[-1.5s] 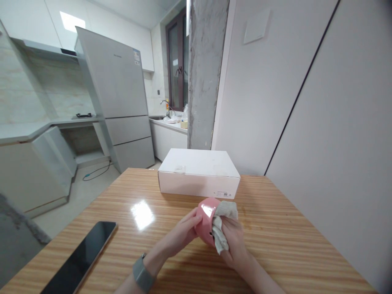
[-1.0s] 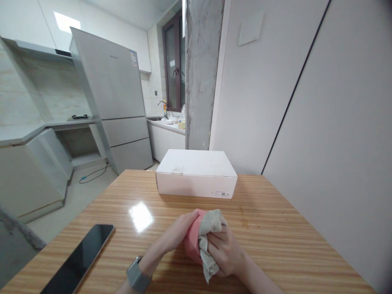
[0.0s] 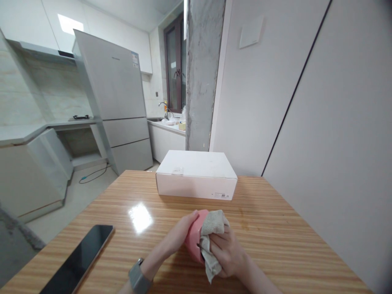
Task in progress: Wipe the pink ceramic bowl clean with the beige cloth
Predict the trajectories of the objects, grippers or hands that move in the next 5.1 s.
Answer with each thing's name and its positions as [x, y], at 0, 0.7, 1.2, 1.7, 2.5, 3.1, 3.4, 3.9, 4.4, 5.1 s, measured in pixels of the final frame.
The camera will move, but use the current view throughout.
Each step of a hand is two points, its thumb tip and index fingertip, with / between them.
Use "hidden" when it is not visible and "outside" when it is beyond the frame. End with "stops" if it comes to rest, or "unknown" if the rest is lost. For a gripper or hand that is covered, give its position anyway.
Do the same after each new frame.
pink faceted ceramic bowl: [196, 236] [200, 230] [196, 235] [203, 227] [202, 227] [194, 242] [200, 231] [197, 234] [196, 237] [194, 241]
beige cloth: [210, 237] [214, 233] [211, 237] [218, 229] [216, 227] [209, 242] [214, 232] [213, 236] [213, 232] [210, 245]
right hand: [207, 257]/[200, 248] [212, 254]/[203, 244] [209, 257]/[202, 250] [213, 248]/[206, 239] [213, 245]/[206, 237] [206, 265]/[197, 253] [212, 249]/[208, 247] [211, 254]/[204, 246] [212, 251]/[206, 243] [208, 261]/[202, 259]

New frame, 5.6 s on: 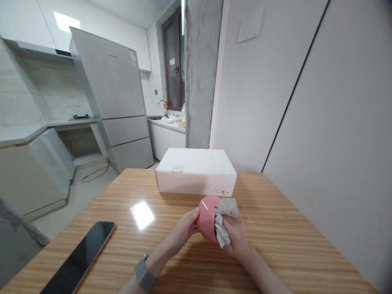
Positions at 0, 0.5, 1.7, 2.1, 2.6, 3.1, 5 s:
pink faceted ceramic bowl: [208, 218] [193, 236] [195, 235] [206, 217] [194, 232] [200, 218] [210, 231]
beige cloth: [224, 217] [208, 242] [210, 238] [222, 218] [208, 236] [215, 222] [218, 208]
left hand: [200, 209]/[211, 211] [196, 206]/[203, 216] [197, 207]/[202, 214] [198, 210]/[203, 211] [199, 206]/[203, 215] [207, 217]/[206, 206] [197, 204]/[211, 211]
right hand: [219, 235]/[212, 226] [207, 252]/[200, 251] [207, 252]/[204, 254] [217, 236]/[210, 228] [205, 252]/[201, 250] [209, 239]/[200, 223] [218, 202]/[215, 201]

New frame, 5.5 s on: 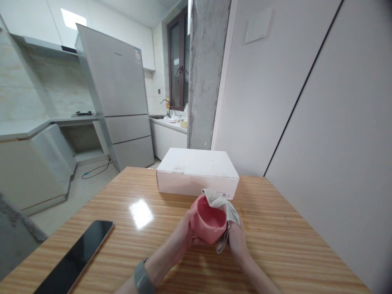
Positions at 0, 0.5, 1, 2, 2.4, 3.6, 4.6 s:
pink faceted ceramic bowl: [209, 220] [208, 236] [211, 229] [209, 241] [206, 221] [210, 234] [214, 233]
left hand: [196, 205]/[209, 210] [196, 206]/[209, 213] [200, 208]/[213, 213] [196, 209]/[210, 222] [198, 208]/[208, 208] [195, 207]/[209, 219] [199, 210]/[218, 222]

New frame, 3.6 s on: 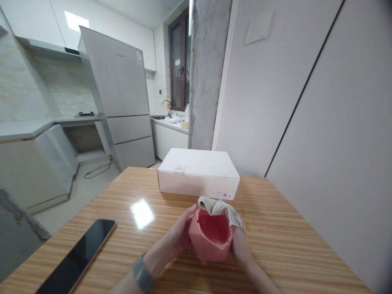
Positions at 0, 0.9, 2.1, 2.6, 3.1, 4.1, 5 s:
pink faceted ceramic bowl: [211, 234] [214, 233] [208, 214] [205, 215] [210, 210] [206, 214] [202, 216]
left hand: [196, 207]/[209, 219] [199, 210]/[218, 222] [196, 212]/[208, 206] [200, 213]/[202, 202] [196, 207]/[203, 202] [192, 204]/[195, 200] [199, 209]/[196, 203]
right hand: [226, 212]/[222, 207] [225, 206]/[221, 205] [233, 201]/[219, 197] [225, 211]/[218, 203] [229, 202]/[218, 196] [226, 211]/[218, 202] [217, 222]/[214, 206]

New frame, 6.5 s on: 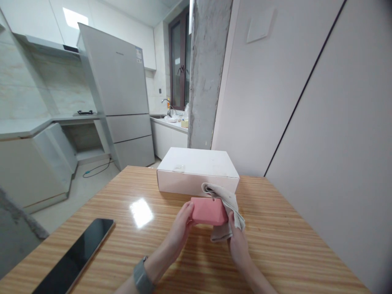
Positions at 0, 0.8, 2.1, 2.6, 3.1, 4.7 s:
pink faceted ceramic bowl: [209, 211] [201, 215] [213, 217] [205, 219] [207, 215] [199, 209]
beige cloth: [228, 207] [219, 212] [232, 206] [223, 212] [226, 208] [216, 213]
left hand: [192, 203]/[200, 202] [187, 201]/[197, 200] [197, 209]/[198, 198] stops
right hand: [228, 212]/[219, 203] [219, 219]/[215, 204] [230, 212]/[221, 207] [222, 219]/[217, 205] [223, 214]/[218, 201] [221, 209]/[210, 202]

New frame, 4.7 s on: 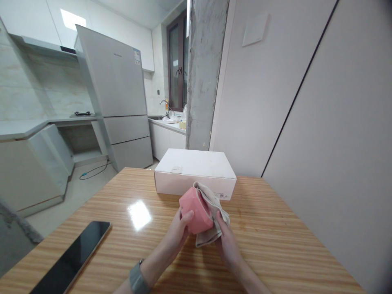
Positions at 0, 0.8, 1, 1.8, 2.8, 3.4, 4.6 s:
left hand: [193, 210]/[196, 199] [202, 220]/[186, 195] [191, 204]/[192, 199] [205, 225]/[189, 194] [191, 206]/[190, 192] [202, 221]/[190, 195] [195, 212]/[192, 193]

